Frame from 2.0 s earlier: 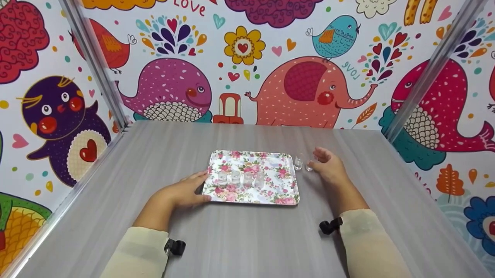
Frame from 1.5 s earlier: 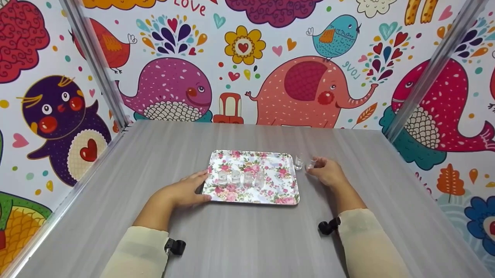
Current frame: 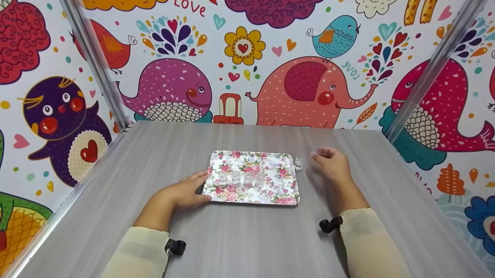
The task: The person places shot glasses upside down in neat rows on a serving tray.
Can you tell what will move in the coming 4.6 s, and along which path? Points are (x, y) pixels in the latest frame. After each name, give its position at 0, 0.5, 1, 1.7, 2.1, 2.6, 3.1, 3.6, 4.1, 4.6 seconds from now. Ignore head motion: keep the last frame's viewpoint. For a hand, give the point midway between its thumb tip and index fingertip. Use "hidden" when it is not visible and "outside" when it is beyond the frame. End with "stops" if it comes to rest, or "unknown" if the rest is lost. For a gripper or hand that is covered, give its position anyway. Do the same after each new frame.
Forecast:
clear shot glass: (315, 154) (304, 151) (286, 150) (274, 150) (273, 157) (273, 160) (275, 168) (272, 178) stops
right hand: (314, 156) (302, 153) (283, 158) (276, 159) (277, 159) (277, 160) (274, 168) (270, 179) (271, 177) (285, 162)

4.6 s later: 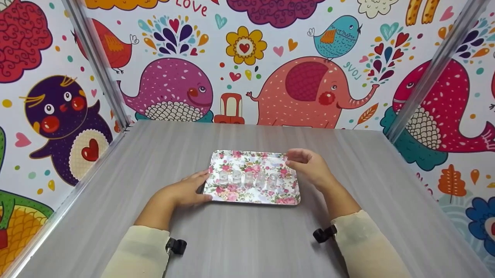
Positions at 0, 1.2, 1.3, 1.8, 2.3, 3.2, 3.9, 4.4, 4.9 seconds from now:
clear shot glass: hidden (300, 162) (300, 162) (299, 163) (300, 163) (296, 157) (289, 156) (290, 152) (289, 159)
right hand: (286, 162) (301, 164) (300, 165) (299, 168) (299, 167) (293, 161) (288, 164) (294, 159) (292, 159)

